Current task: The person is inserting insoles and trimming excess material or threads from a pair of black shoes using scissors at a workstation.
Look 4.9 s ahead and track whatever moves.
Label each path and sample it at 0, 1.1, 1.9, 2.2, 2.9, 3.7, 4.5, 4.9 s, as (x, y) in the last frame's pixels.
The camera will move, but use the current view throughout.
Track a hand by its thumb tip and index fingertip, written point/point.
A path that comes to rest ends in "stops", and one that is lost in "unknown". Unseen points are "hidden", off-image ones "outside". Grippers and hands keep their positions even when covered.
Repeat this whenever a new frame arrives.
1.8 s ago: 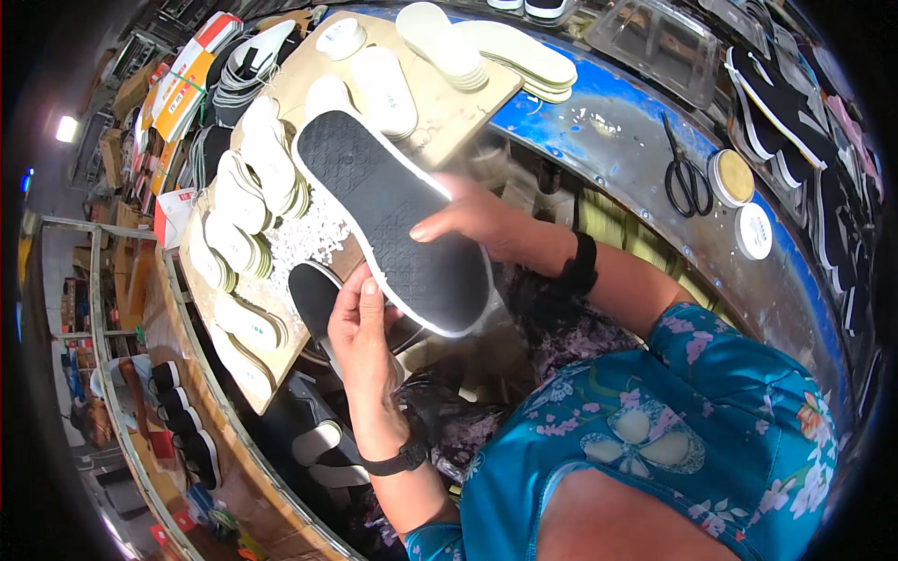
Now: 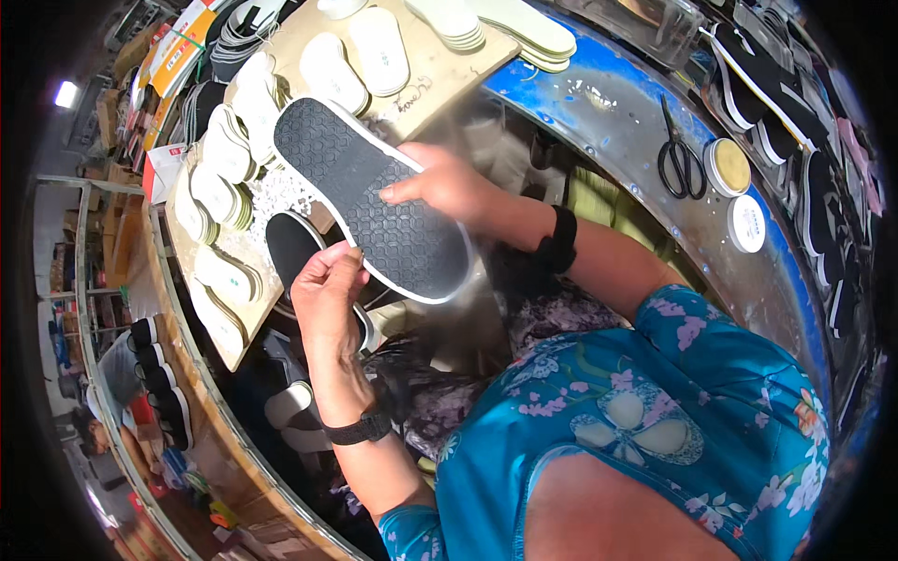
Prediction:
black slip-on shoe with black sole: (372, 201) (376, 195) (381, 191) (382, 183) (348, 170) (371, 172) (372, 144) (335, 149)
left hand: (350, 252)/(350, 245) (360, 247)/(359, 242) (361, 241)/(360, 238) (365, 244)/(361, 239) (360, 244)/(356, 244) (372, 251)/(368, 255) (358, 264)/(351, 273) (347, 242)/(344, 242)
right hand: (383, 195)/(374, 180) (387, 192)/(382, 175) (393, 193)/(388, 171) (396, 184)/(392, 168) (388, 211)/(394, 157) (404, 198)/(410, 160) (397, 158)/(402, 130) (379, 186)/(383, 140)

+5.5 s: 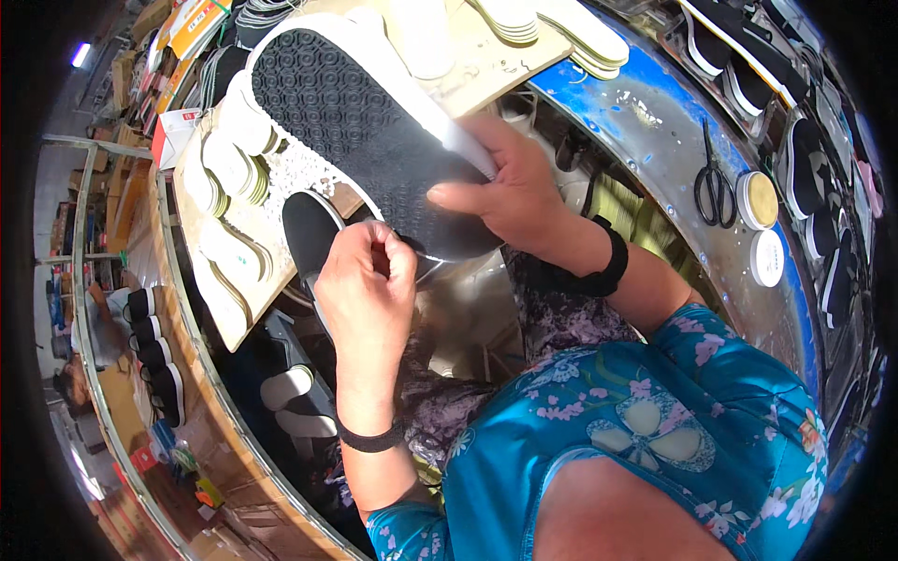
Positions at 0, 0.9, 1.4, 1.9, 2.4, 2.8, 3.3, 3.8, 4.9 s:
black slip-on shoe with black sole: (376, 143) (406, 144) (369, 158) (386, 165) (408, 175) (361, 246) (376, 254) (383, 231) (361, 274)
black slip-on shoe with black sole: (314, 250) (314, 250) (314, 250) (314, 250) (314, 250) (314, 250) (314, 250) (327, 263) (321, 283)
left hand: (391, 240)/(383, 241) (388, 244)/(382, 242) (367, 231)/(368, 239) (415, 271)/(413, 276) (347, 259)/(367, 246) (301, 256)/(336, 220) (328, 262)/(351, 221) (338, 297)/(331, 291) (250, 311)/(226, 304)
right hand: (430, 196)/(436, 134) (439, 155)/(424, 132) (423, 207)/(432, 136) (428, 191)/(434, 135) (431, 153)/(408, 145) (393, 219)/(372, 218) (379, 202)/(366, 205) (427, 273)/(386, 270) (292, 250)/(266, 229)

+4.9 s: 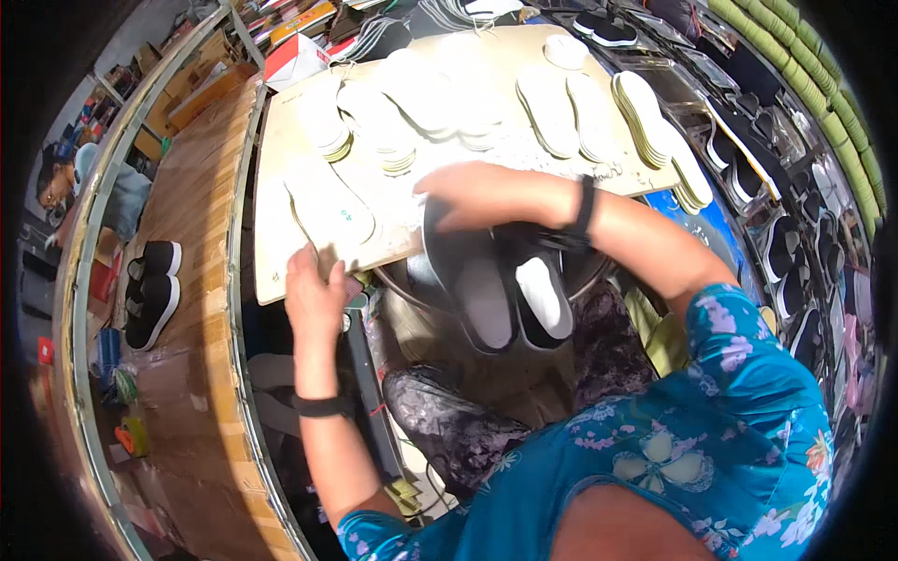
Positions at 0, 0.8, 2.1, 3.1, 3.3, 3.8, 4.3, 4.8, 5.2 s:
black slip-on shoe with black sole: (533, 280) (533, 280) (546, 260) (523, 246) (523, 245) (534, 265) hidden hidden hidden
black slip-on shoe with black sole: (469, 273) (469, 273) (472, 265) (445, 267) (442, 262) (463, 268) hidden hidden hidden
cream insole: (334, 203) (524, 211) (536, 278) (517, 288) (524, 289) (546, 290) hidden hidden hidden
cream insole: (286, 231) (309, 236) (459, 322) (443, 306) (444, 315) (470, 284) hidden hidden hidden
pair of black shoes with orange soles: hidden hidden hidden hidden hidden hidden hidden (734, 95) (687, 76)
left hand: (342, 270)/(312, 249) (310, 308)/(300, 283) (478, 310)/(470, 308) (447, 311)/(447, 311) (457, 289)/(449, 278) (507, 281)/(491, 278) unknown
right hand: (448, 231)/(424, 200) (583, 223)/(561, 213) (560, 312)/(560, 310) (547, 298)/(531, 293) (536, 311)/(530, 294) (577, 254)/(568, 240) (523, 338)/(504, 328) (638, 143)/(632, 142) (717, 94)/(721, 95)

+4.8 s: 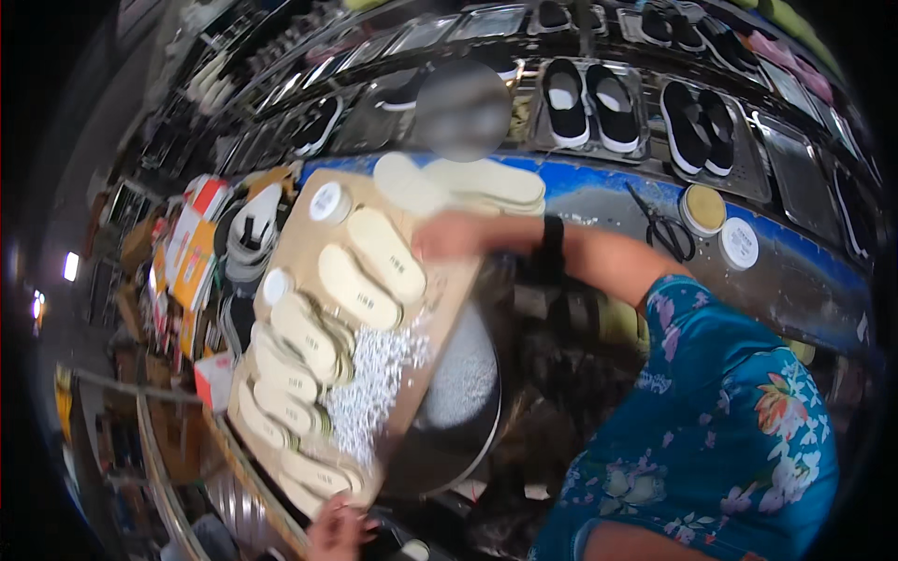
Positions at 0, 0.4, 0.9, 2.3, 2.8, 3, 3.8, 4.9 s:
black scissors: (662, 226) hidden hidden (651, 227) (531, 368) (475, 455) (527, 458) (500, 482)
pair of black shoes with orange soles: (446, 77) (423, 84) (370, 130) (428, 450) (434, 515) (449, 533) (414, 528) outside
left hand: (357, 517)/(351, 499) (464, 409)/(460, 398) (413, 368)/(394, 357) (415, 461)/(410, 459) (435, 521)/(427, 511) (450, 540)/(441, 531) (417, 532)/(425, 519) (408, 548)/(404, 536)
right hand: (423, 258)/(422, 255) (460, 61)/(466, 54) (434, 133)/(439, 132) (663, 246)/(663, 236) (525, 386)/(492, 368) (503, 455)/(469, 434) (536, 470)/(506, 447) (510, 488)/(478, 472)

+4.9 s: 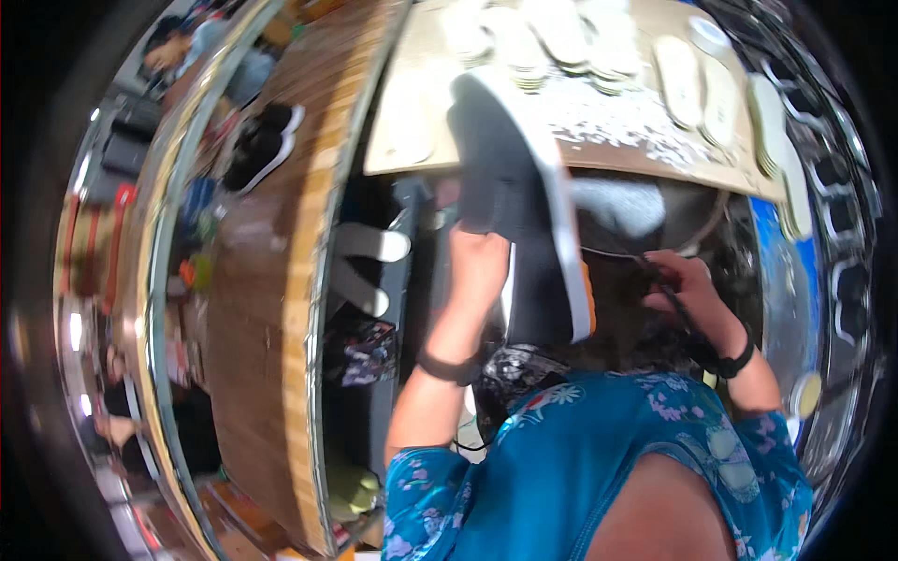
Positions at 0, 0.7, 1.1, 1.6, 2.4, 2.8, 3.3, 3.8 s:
black scissors: (662, 288) (654, 259) (618, 176) (719, 154) hidden hidden (682, 242) (702, 223)
pair of black shoes with black soles: (825, 204) (825, 204) (825, 204) (825, 204) (805, 166) (699, 134) (575, 189) (490, 212)
pair of black shoes with white rims: (262, 146) (262, 146) (263, 140) hidden hidden hidden (351, 31) (351, 31)
left hand: (484, 221)/(490, 209) (211, 284)/(212, 276) (277, 117)/(260, 127) (406, 5)/outside (657, 223)/(656, 214) (640, 141)/(618, 141) (605, 205)/(566, 206) (502, 225)/(507, 222)
right hand: (645, 303)/(641, 259) (635, 277)/(638, 251) (631, 228)/(633, 210) (710, 196)/(719, 186) (824, 143)/(835, 140) (723, 200)/(722, 160) (642, 272)/(666, 223) (665, 256)/(661, 221)

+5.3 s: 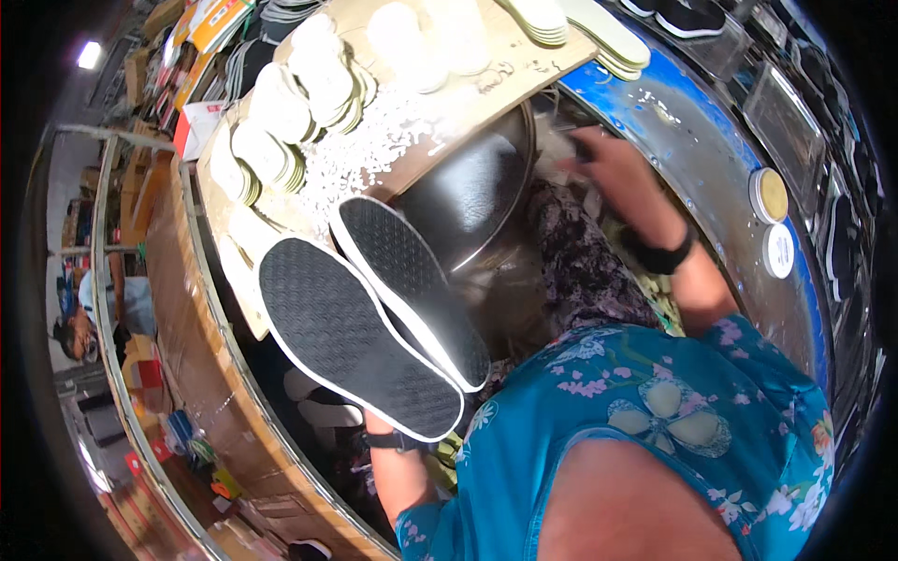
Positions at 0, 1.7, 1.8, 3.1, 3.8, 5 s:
black scissors: (572, 147) (724, 196) (724, 196) (724, 196) (724, 196) hidden
pair of black shoes with black soles: (376, 320) (477, 203) (477, 203) (401, 218) (354, 245) hidden
plain pale insole: (536, 14) outside outside (380, 235) hidden hidden
plain pale insole: (609, 34) (601, 4) outside (439, 212) (387, 285) hidden
left hand: (386, 360)/(396, 343) outside outside (404, 281)/(401, 263) (353, 263)/(348, 252) (449, 285)/(439, 276)
right hand: (557, 166)/(565, 140) (653, 48)/(648, 40) (671, 36)/(664, 22) (475, 266)/(477, 260) (515, 211)/(501, 196) outside

